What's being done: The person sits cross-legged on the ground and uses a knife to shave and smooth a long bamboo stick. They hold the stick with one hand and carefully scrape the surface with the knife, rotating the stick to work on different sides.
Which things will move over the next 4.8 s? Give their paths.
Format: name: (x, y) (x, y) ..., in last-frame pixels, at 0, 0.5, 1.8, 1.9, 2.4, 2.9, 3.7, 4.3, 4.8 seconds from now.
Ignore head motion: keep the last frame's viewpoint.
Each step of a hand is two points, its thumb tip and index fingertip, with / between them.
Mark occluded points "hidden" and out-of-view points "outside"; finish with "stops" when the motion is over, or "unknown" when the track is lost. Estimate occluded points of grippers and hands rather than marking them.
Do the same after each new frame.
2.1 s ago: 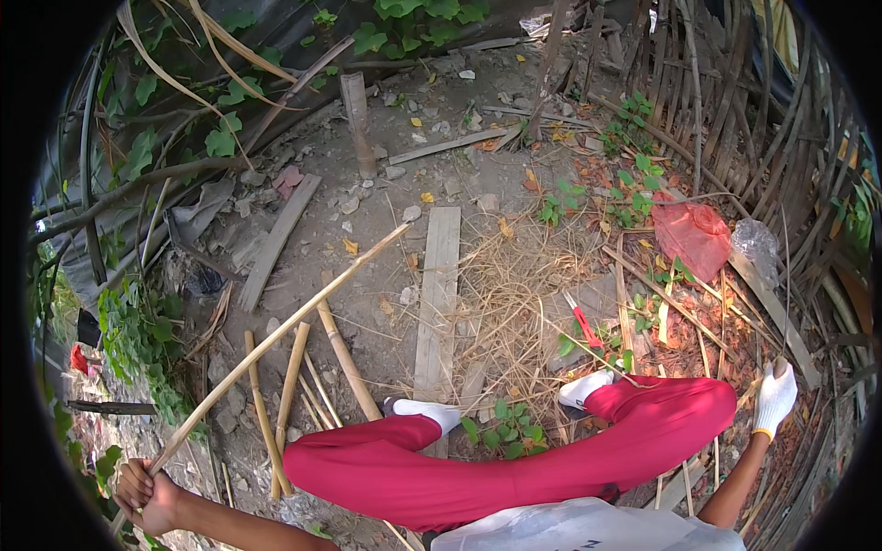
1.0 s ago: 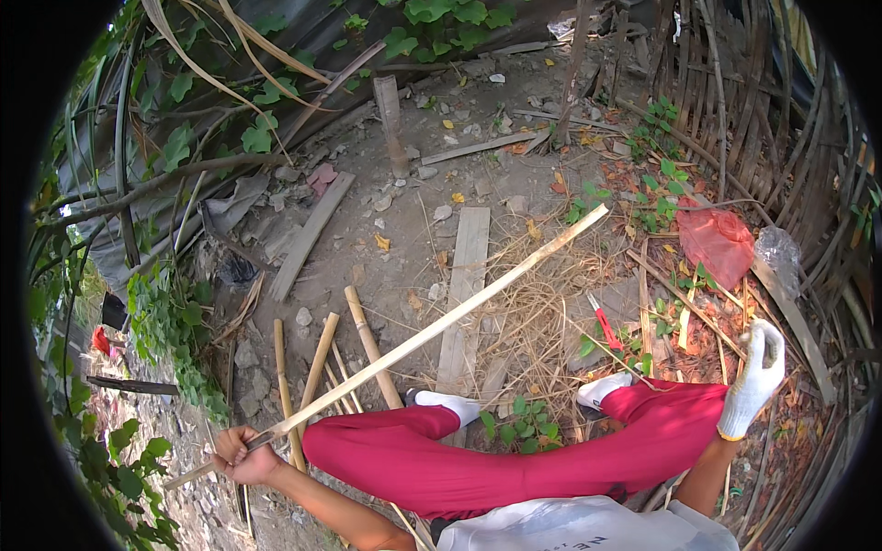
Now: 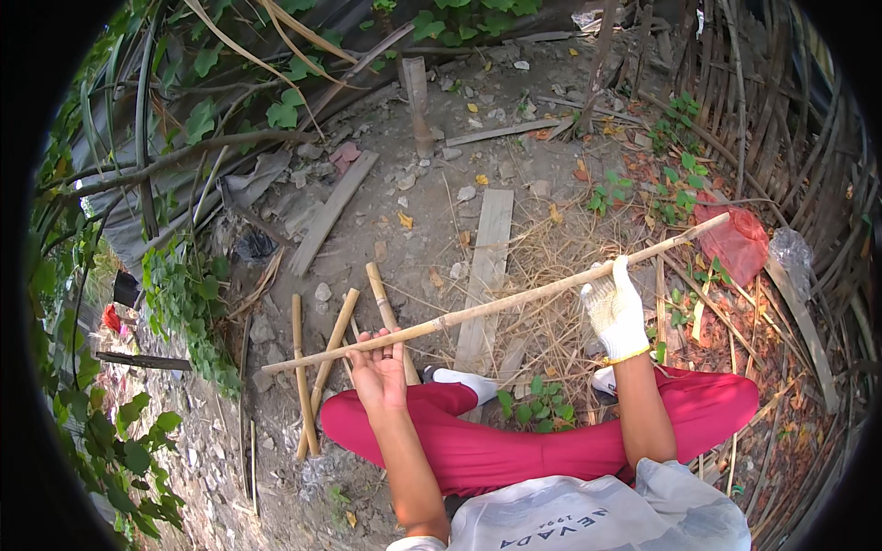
long split bamboo strip: (496, 306) (547, 284) (450, 231) (446, 239) (469, 304) (469, 330) (490, 355) (509, 370) (518, 353)
red-handled knife: hidden hidden (617, 294) (619, 299) (634, 247) (485, 352) (499, 360) (535, 286) (595, 250)
left hand: (346, 348)/(364, 333) (400, 380)/(374, 343) (388, 439)/(378, 430) (396, 440)/(390, 432) (446, 429)/(451, 427) (457, 427)/(473, 435) (476, 420)/(490, 432) (482, 462)/(492, 475) (429, 484)/(432, 485)
right hand: (623, 259)/(610, 262) (621, 239)/(612, 244) (613, 312)/(622, 308) (620, 310)/(626, 307) (626, 250)/(629, 259) (496, 357)/(502, 352) (509, 366)/(517, 364) (547, 289)/(552, 290) (575, 255)/(575, 266)

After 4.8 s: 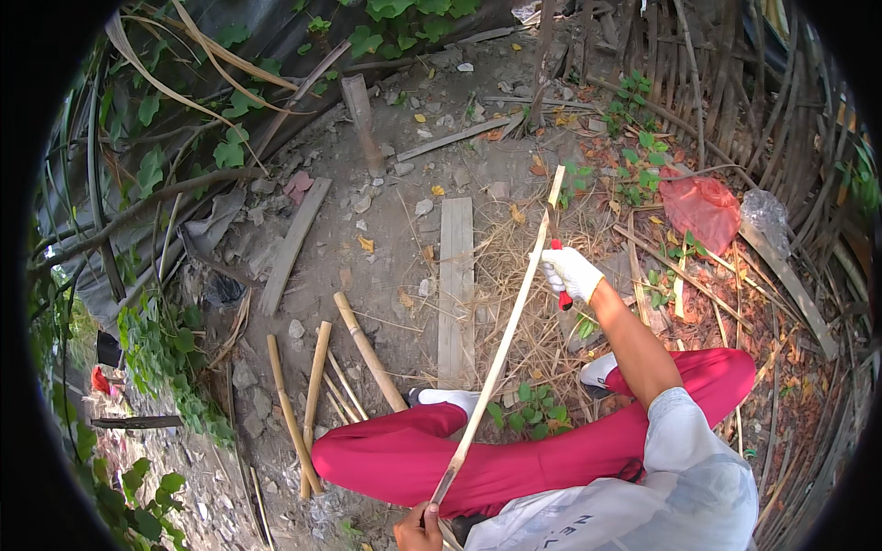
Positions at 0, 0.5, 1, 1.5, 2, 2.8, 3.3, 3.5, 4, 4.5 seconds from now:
long split bamboo strip: (496, 366) (467, 346) (457, 349) (434, 343) (420, 400) (414, 368) (599, 123) (589, 194) (564, 242) (550, 269)
red-handled knife: (557, 251) (568, 257) (529, 299) (535, 303) (519, 327) (535, 314) (616, 165) (648, 189) (639, 218) (637, 231)
left hand: (432, 512)/(436, 511) (427, 496)/(427, 491) (434, 499)/(432, 496) (417, 490)/(410, 489) (339, 469)/(343, 474) (337, 417)/(331, 420) (429, 390)/(390, 368) (441, 374)/(401, 343) (422, 371)/(386, 345) (410, 376)/(404, 372)
right hand: (538, 256)/(540, 267) (542, 263)/(560, 280) (503, 307)/(527, 322) (508, 310)/(514, 322) (509, 327)/(504, 304) (526, 311)/(520, 299) (559, 161)/(563, 161) (600, 168)/(605, 174) (604, 193)/(608, 198) (608, 208)/(612, 218)

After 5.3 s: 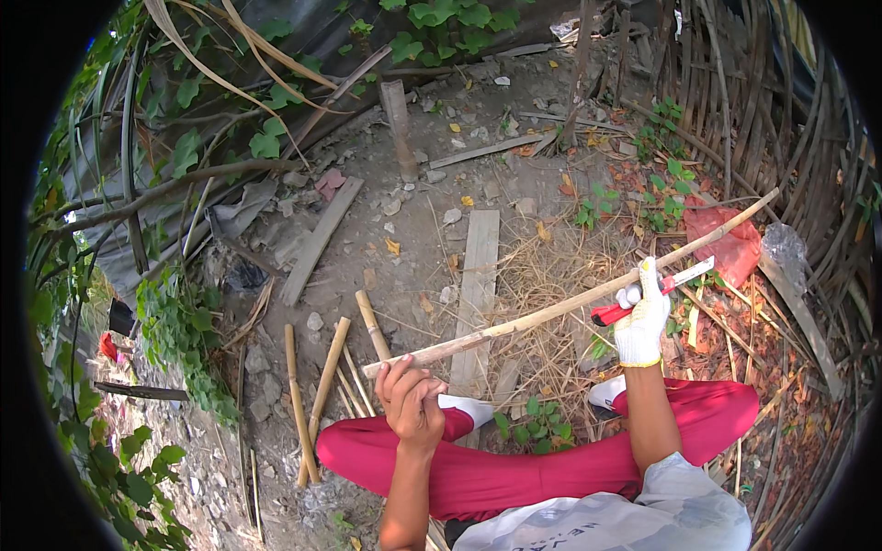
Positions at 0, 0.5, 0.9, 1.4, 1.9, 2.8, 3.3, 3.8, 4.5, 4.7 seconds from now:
long split bamboo strip: (572, 303) (597, 301) (604, 300) (634, 281) (584, 152) (448, 344) (452, 399) (463, 420) (469, 393) (473, 393)
red-handled knife: (661, 287) (663, 290) (660, 292) (655, 293) (569, 224) (527, 351) (550, 307) (502, 348) (506, 332) (496, 331)
left hand: (435, 380)/(435, 385) (437, 348)/(427, 336) (440, 347)/(439, 347) (469, 361)/(458, 345) (475, 379)/(496, 368) (350, 461)/(339, 456) (363, 536)/(354, 530) (432, 462)/(408, 424) (475, 377)/(481, 385) (477, 380)/(484, 390)
right hand: (648, 261)/(647, 271) (654, 284)/(648, 276) (644, 290)/(639, 278) (625, 277)/(626, 274) (542, 223)/(556, 213) (502, 340)/(505, 317) (528, 292)/(524, 308) (472, 338)/(465, 355) (503, 334)/(516, 331) (502, 336)/(511, 334)

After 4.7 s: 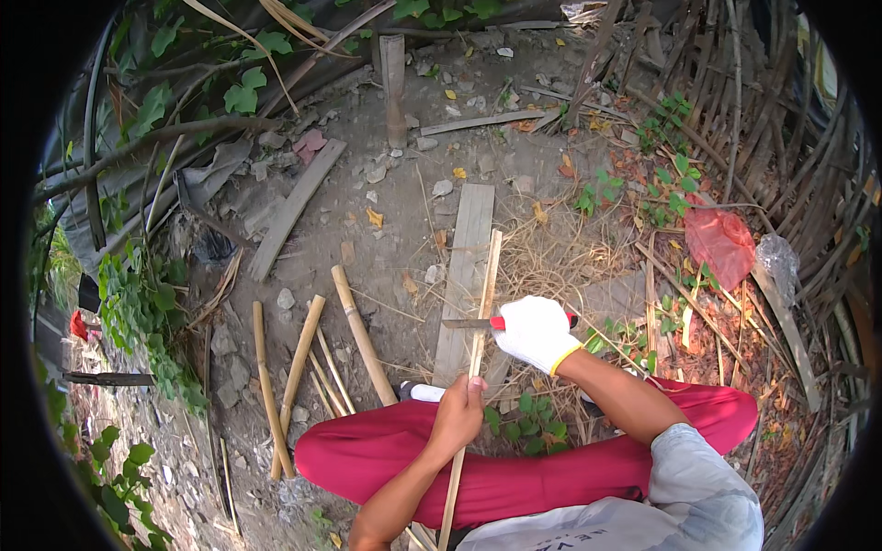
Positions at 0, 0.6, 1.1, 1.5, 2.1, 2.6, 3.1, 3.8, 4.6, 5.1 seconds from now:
long split bamboo strip: (470, 393) (471, 420) (468, 405) (463, 406) (481, 413) (458, 405) (463, 400) (466, 421) (465, 405) (467, 411)
red-handled knife: (498, 324) (495, 315) (551, 272) (493, 334) (527, 264) (515, 305) (488, 339) (496, 287) (491, 348) (488, 345)
left hand: (476, 379)/(481, 389) (475, 395)/(476, 407) (473, 390)/(479, 407) (466, 384)/(473, 399) (477, 406)/(480, 422) (455, 384)/(471, 388) (461, 385)/(481, 397) (468, 399)/(467, 412) (467, 385)/(476, 403) (466, 392)/(476, 406)
right hand: (505, 330)/(513, 328) (502, 314)/(506, 315) (556, 281)/(562, 280) (497, 339)/(506, 339) (527, 271)/(532, 272) (514, 314)/(521, 314) (490, 341)/(497, 341) (505, 290)/(510, 292) (491, 355)/(501, 354) (494, 350)/(502, 349)

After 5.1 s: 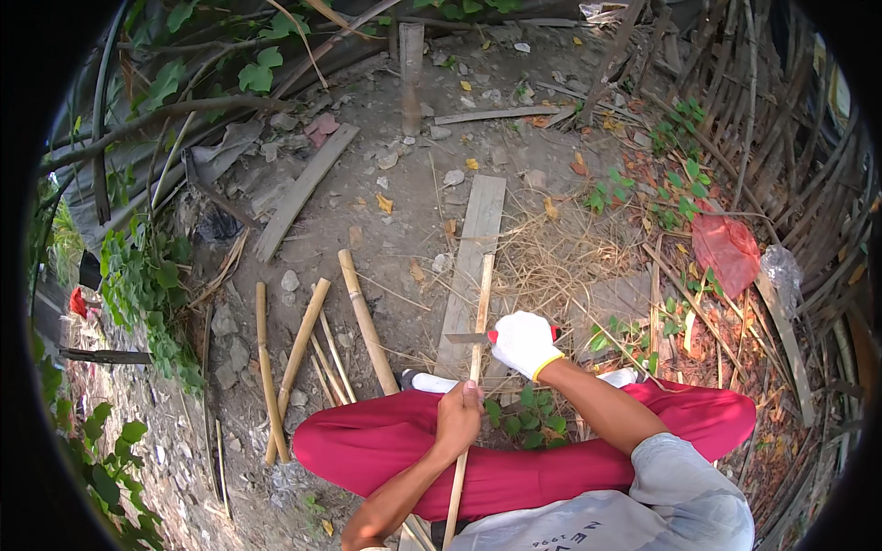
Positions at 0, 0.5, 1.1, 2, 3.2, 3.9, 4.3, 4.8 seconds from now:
long split bamboo strip: (470, 402) (447, 398) (444, 390) (465, 395) (461, 390) (483, 411) (460, 407) (463, 401)
red-handled knife: (493, 336) (458, 315) (453, 309) (489, 270) (484, 325) (515, 266) (560, 289) (494, 342)
left hand: (470, 382)/(479, 397) (443, 366)/(457, 380) (441, 360)/(451, 374) (465, 368)/(473, 383) (455, 378)/(467, 395) (471, 407)/(480, 425) (464, 414)/(468, 426) (469, 399)/(470, 404)
right hand: (499, 341)/(507, 341) (467, 317)/(472, 315) (461, 309)/(467, 309) (495, 270)/(501, 271) (494, 331)/(498, 330) (520, 273)/(524, 274) (565, 298)/(570, 295) (500, 347)/(507, 348)

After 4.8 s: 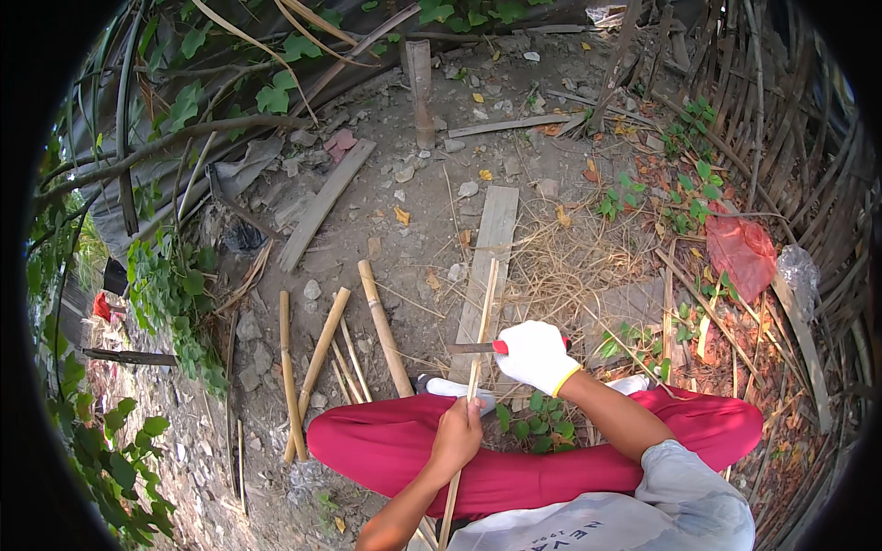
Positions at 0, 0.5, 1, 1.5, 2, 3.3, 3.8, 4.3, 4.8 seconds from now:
long split bamboo strip: (470, 402) (471, 409) (477, 418) (459, 430) (485, 403) (466, 397) (482, 412) (472, 413) (472, 389)
red-handled knife: (500, 347) (494, 347) (509, 293) (562, 271) (517, 350) (480, 339) (503, 301) (578, 277) (507, 330)
left hand: (474, 400)/(477, 406) (477, 398)/(477, 411) (481, 411)/(483, 422) (465, 434)/(468, 445) (478, 404)/(487, 427) (463, 389)/(474, 411) (476, 396)/(488, 420) (469, 407)/(478, 431) (464, 387)/(484, 399)
right hand: (505, 351)/(513, 353) (500, 349)/(508, 348) (515, 295)/(522, 295) (567, 279)/(573, 278) (512, 357)/(524, 356) (487, 338)/(495, 337) (507, 306)/(513, 308) (584, 284)/(587, 286) (511, 332)/(518, 333)

